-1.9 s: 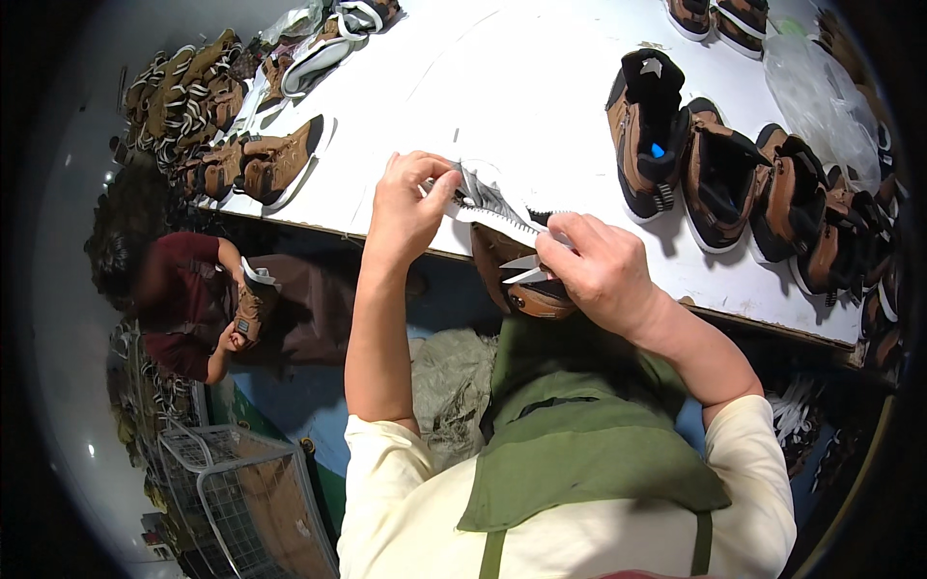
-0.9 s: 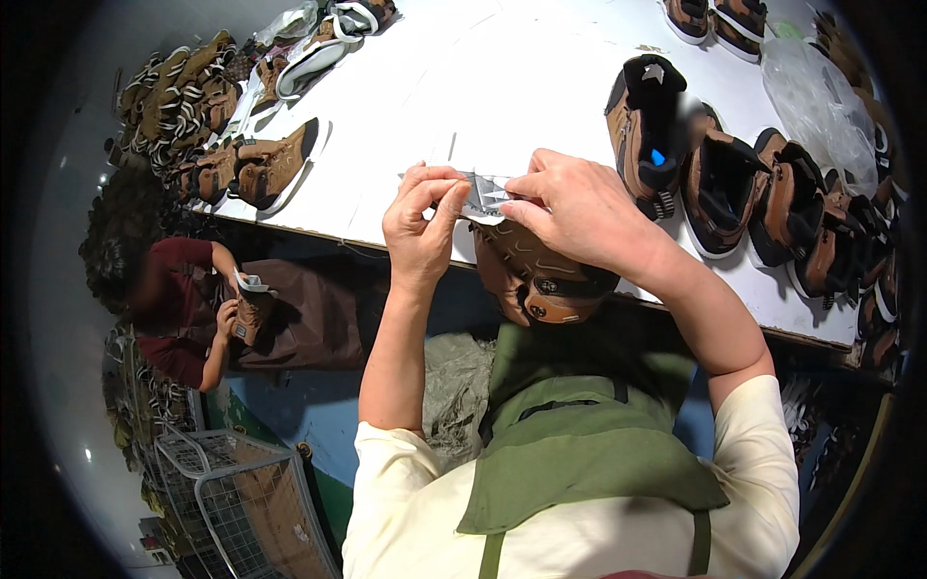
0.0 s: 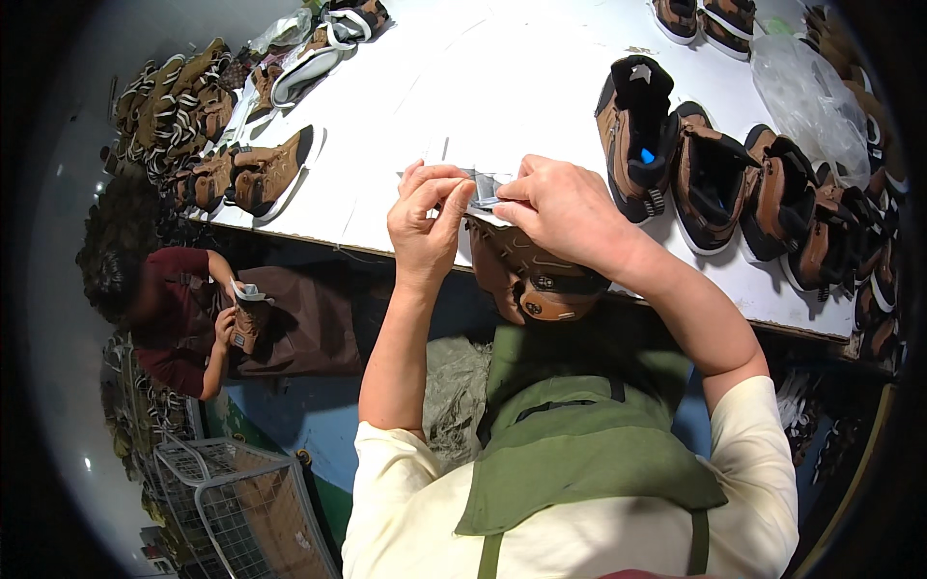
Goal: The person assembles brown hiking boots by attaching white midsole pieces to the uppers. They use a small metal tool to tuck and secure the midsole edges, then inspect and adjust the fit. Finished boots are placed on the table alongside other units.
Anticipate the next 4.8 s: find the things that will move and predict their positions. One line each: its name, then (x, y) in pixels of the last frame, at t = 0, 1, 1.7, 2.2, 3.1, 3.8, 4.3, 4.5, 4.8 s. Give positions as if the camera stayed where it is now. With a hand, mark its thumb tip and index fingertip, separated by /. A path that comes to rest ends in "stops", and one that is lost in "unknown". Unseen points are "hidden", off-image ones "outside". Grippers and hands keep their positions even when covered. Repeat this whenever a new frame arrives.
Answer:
brown boot upper with white bottom edge: (527, 261) (528, 260) (534, 256) (555, 226) (554, 219) (542, 207) (536, 214) (534, 210) (523, 210)
small metal thread snips: (490, 201) (492, 196) (497, 191) (576, 145) (632, 191) (609, 203) (617, 200) (620, 185) (619, 174)
left hand: (473, 185)/(468, 191) (471, 175)/(466, 179) (485, 169)/(481, 176) (404, 300)/(394, 319) (538, 276)/(511, 268) (551, 254)/(540, 250) (504, 300)/(486, 283) (520, 281)/(505, 261) (487, 243)/(488, 237)
right hand: (501, 208)/(511, 206) (503, 204)/(506, 193) (508, 195)/(514, 194) (545, 165)/(566, 154) (605, 208)/(602, 214) (591, 216)/(588, 234) (600, 208)/(593, 224) (602, 194)/(595, 210) (596, 187)/(602, 202)

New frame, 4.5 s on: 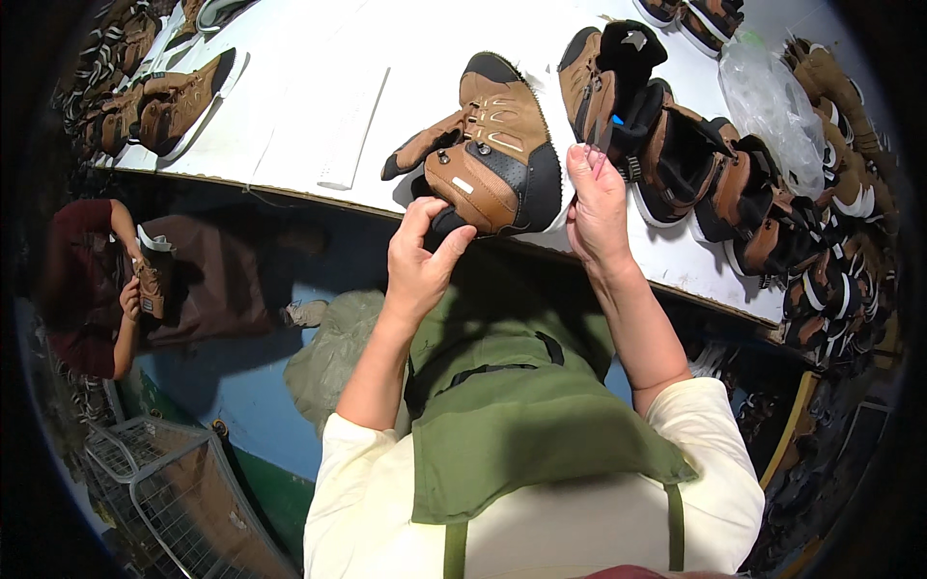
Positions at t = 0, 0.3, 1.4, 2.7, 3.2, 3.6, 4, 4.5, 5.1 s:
brown boot upper with white bottom edge: (492, 152) (489, 150) (477, 139) (499, 71) (500, 94) (497, 87) (498, 84) (502, 98) (523, 132)
small metal thread snips: (597, 142) (603, 130) (600, 127) (607, 173) (619, 68) (607, 48) (586, 25) (615, 78) (657, 114)
left hand: (466, 231)/(449, 207) (445, 183)/(442, 177) (403, 117)/(426, 127) (475, 123)/(484, 122) (469, 137)/(481, 125) (428, 110)/(452, 93) (406, 101)/(432, 90) (496, 156)/(502, 143) (496, 220)/(489, 171)
right hand: (574, 147)/(563, 162) (575, 139)/(578, 156) (568, 144)/(568, 152) (581, 185)/(563, 196) (572, 84)/(571, 81) (545, 58)/(555, 63) (527, 37)/(530, 50) (558, 77)/(570, 99) (608, 102)/(607, 134)

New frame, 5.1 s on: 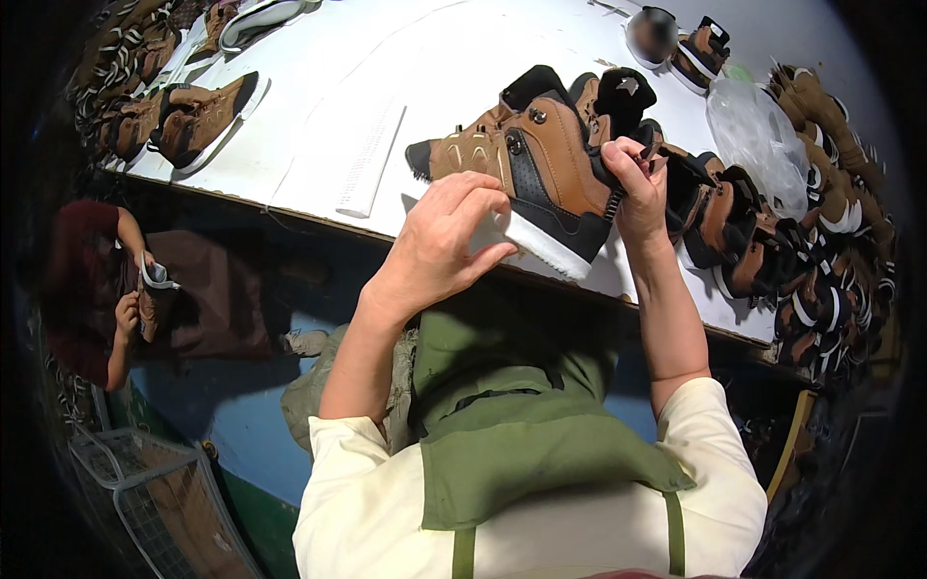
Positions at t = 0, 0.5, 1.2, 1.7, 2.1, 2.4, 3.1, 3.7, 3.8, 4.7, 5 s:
brown boot upper with white bottom edge: (533, 171) (532, 175) (529, 180) (519, 170) (536, 146) (536, 145) (533, 140) (536, 130) (531, 131) (520, 129) (516, 134)
small metal thread snips: (646, 153) (650, 147) (654, 148) (644, 136) (665, 123) (658, 119) (649, 107) (621, 78) (614, 65) (602, 41) (603, 50)
left hand: (508, 249)/(505, 204) (518, 261)/(499, 215) (517, 252)/(499, 228) (495, 244)/(489, 238) (530, 225)/(533, 199) (532, 222)/(539, 218) (569, 247)/(579, 233) (533, 241)/(544, 221) (520, 240)/(530, 226) (473, 175)/(478, 173) (473, 181)/(476, 168)
right hand: (604, 145)/(604, 172) (603, 135)/(601, 168) (603, 132)/(602, 166) (595, 115)/(596, 154) (617, 95)/(623, 136) (604, 95)/(618, 139) (600, 87)/(606, 125) (572, 74)/(590, 112) (567, 65)/(580, 98) (546, 54)/(558, 74) (546, 66)/(555, 80)

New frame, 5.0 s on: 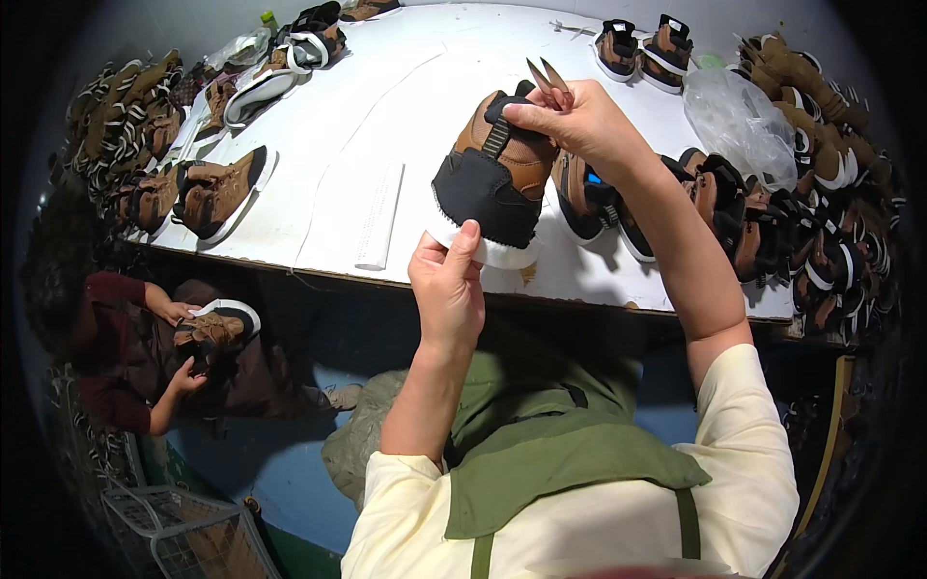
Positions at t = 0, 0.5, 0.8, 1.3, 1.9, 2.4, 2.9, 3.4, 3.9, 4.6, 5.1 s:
brown boot upper with white bottom edge: (492, 177) (496, 175) (497, 180) (494, 180) (500, 192) (495, 193) (507, 194) (499, 218) (497, 228) stops
small metal thread snips: (552, 85) (565, 92) (573, 127) (585, 137) (569, 173) (567, 161) (588, 139) (604, 197) (609, 225) (603, 238) (601, 248)
left hand: (463, 223)/(465, 212) (496, 237)/(487, 217) (528, 253)/(513, 234) (492, 230)/(496, 217) (471, 234)/(485, 212) (462, 239)/(485, 214) (505, 245)/(504, 219) (530, 271)/(518, 263) (510, 268)/(499, 249) (509, 279)/(495, 263) (510, 288)/(494, 271)
right hand: (505, 113)/(519, 122) (522, 120)/(531, 127) (535, 151)/(544, 159) (541, 159)/(540, 149) (526, 199)/(528, 122) (519, 187)/(510, 122) (559, 157)/(543, 131) (564, 216)/(575, 218) (572, 241)/(579, 243) (565, 251)/(576, 252) (565, 258)/(573, 257)

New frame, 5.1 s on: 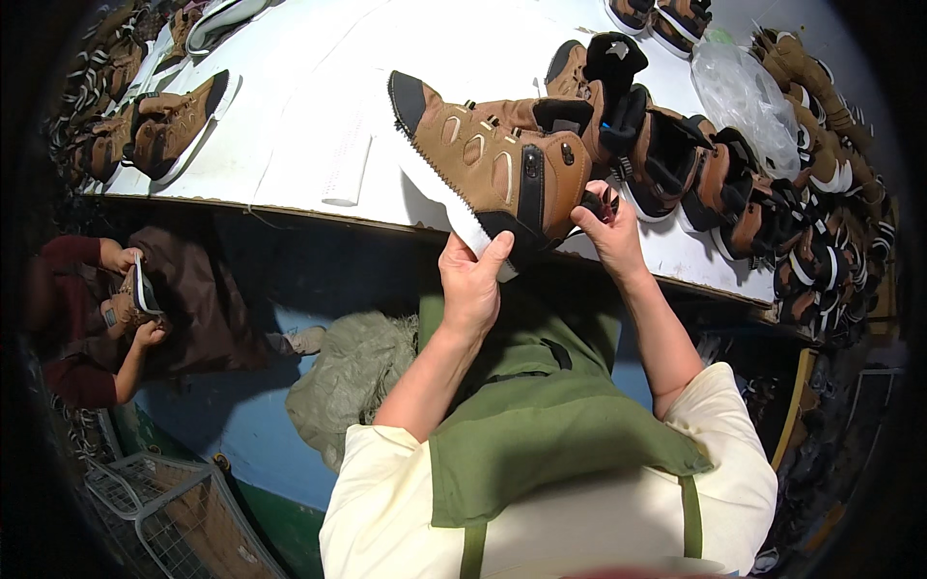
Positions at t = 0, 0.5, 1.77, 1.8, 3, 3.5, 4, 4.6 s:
brown boot upper with white bottom edge: (495, 168) (500, 174) (502, 186) (503, 186) (493, 194) (493, 181) (488, 220) (489, 218)
small metal thread snips: (610, 203) (605, 221) (609, 215) (609, 215) (597, 229) (615, 193) (514, 191) (502, 201)
left hand: (507, 236)/(490, 215) (498, 247)/(477, 214) (461, 232)/(439, 197) (449, 222)/(428, 189) (451, 170)/(445, 153) (468, 178)/(461, 158) (482, 198)/(479, 185) (476, 200)/(476, 178)
right hand: (569, 208)/(575, 208) (566, 235)/(576, 217) (565, 223)/(563, 196) (566, 224)/(564, 197) (553, 240)/(551, 207) (588, 199)/(596, 167) (519, 207)/(519, 159) (511, 212)/(512, 171)

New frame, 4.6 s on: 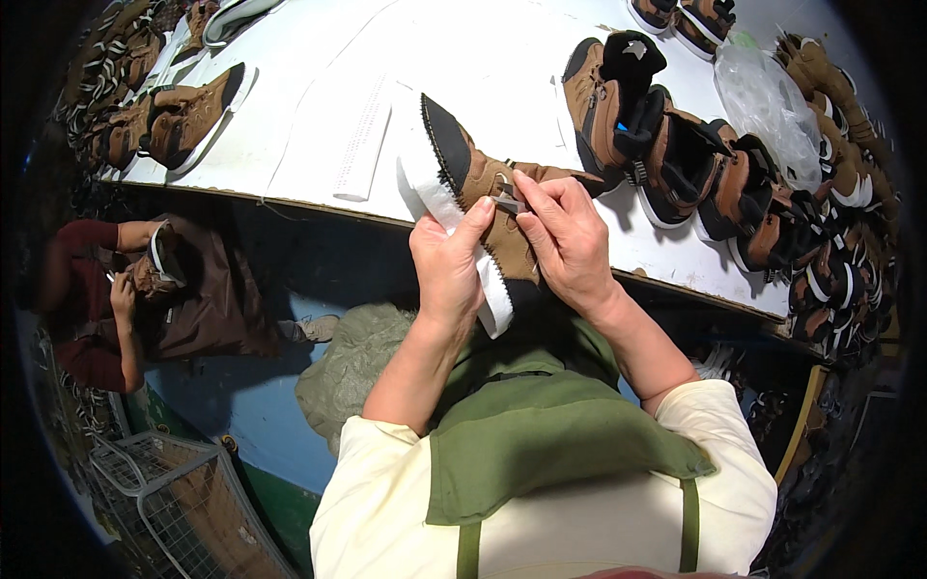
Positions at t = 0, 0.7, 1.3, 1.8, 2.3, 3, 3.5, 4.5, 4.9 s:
right hand: (518, 215)/(520, 173) (516, 211)/(513, 171) (517, 209)/(514, 168) (514, 208)/(510, 169) (511, 248)/(502, 212) (516, 207)/(510, 168) stops

